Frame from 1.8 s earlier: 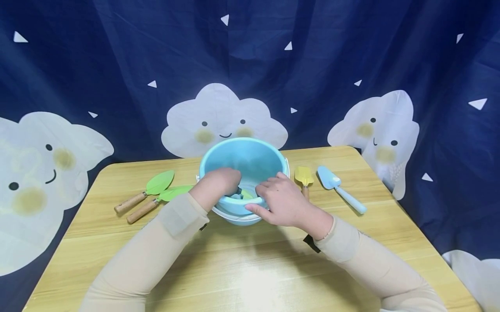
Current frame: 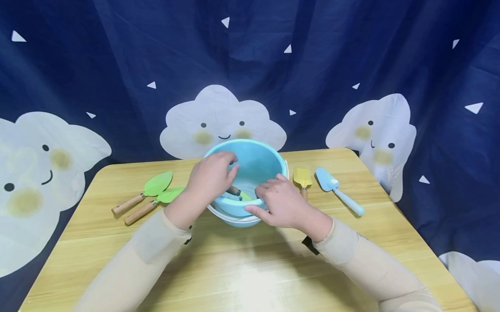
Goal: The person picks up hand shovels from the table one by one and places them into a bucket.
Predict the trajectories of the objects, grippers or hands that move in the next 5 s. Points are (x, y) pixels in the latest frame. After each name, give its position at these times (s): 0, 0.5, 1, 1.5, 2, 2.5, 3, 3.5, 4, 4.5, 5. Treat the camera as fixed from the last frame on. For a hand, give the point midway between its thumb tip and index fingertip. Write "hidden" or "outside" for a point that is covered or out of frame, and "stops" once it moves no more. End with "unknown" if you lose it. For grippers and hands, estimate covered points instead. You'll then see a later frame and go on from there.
left hand: (236, 164) (220, 162) (189, 163) (167, 176) (144, 194) (144, 204) (139, 215) (141, 213) (143, 209) (142, 214) (146, 217)

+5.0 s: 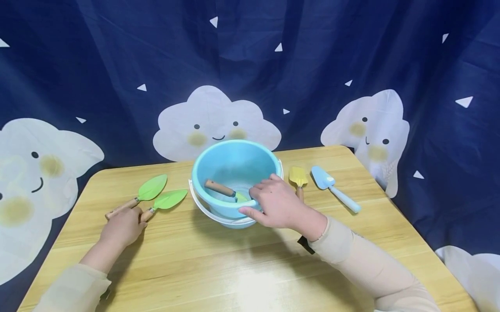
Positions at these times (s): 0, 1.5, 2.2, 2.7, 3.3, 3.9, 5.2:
green leaf-shaped hoe with wooden handle: (153, 210) (155, 200) (145, 206) (149, 209) hidden (137, 213) (141, 192)
left hand: (140, 222) (142, 211) (141, 209) (142, 207) (145, 206) (151, 200) (150, 180)

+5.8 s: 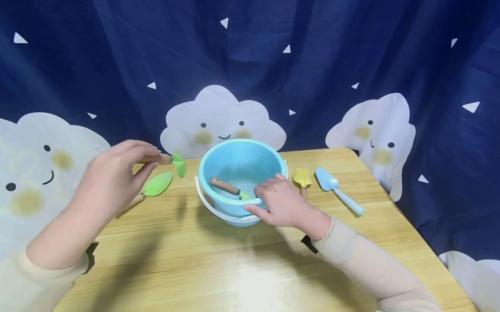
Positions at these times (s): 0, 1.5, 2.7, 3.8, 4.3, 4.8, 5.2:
green leaf-shaped hoe with wooden handle: (166, 159) (194, 154) (223, 177) (237, 182) (241, 186) (242, 189) (241, 191)
left hand: (155, 161) (179, 154) (215, 174) (231, 181) (238, 187) (240, 191) (235, 194)

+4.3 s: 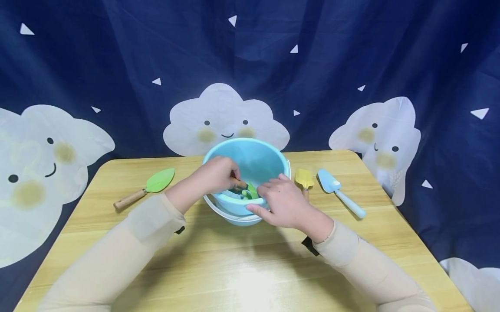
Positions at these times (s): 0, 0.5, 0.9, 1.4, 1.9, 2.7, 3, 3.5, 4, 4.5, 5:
left hand: (240, 186) (243, 190) (237, 193) (237, 194) (237, 194) (236, 191) (236, 191) (238, 191) (245, 177) (241, 170) (231, 173)

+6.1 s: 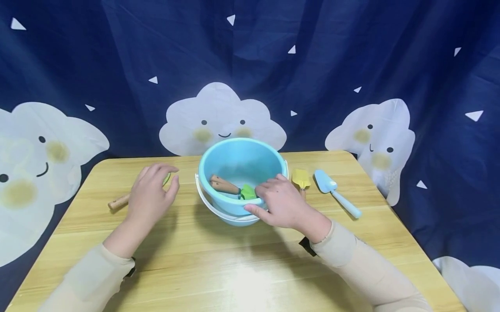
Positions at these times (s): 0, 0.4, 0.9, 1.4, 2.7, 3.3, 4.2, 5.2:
green leaf-shaped trowel with wooden handle: (123, 201) (123, 201) (123, 201) (123, 201) (146, 188) (147, 193) (152, 196) (149, 209)
left hand: (172, 174) (145, 177) (135, 182) (132, 187) (132, 196) (132, 202) (138, 204) (140, 210)

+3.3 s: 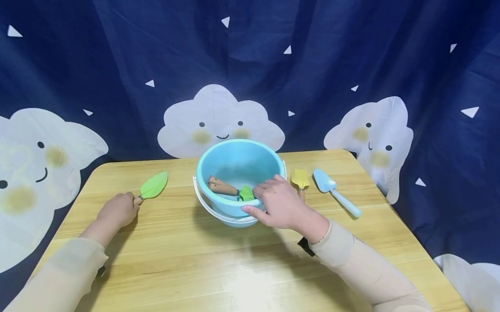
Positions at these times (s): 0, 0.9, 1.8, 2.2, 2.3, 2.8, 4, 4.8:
green leaf-shaped trowel with wooden handle: (141, 198) (144, 201) (140, 214) (142, 212) (143, 211) (143, 206) hidden (167, 168)
left hand: (131, 205) (137, 208) (139, 214) (140, 213) (141, 212) (145, 203) (147, 178) (163, 169)

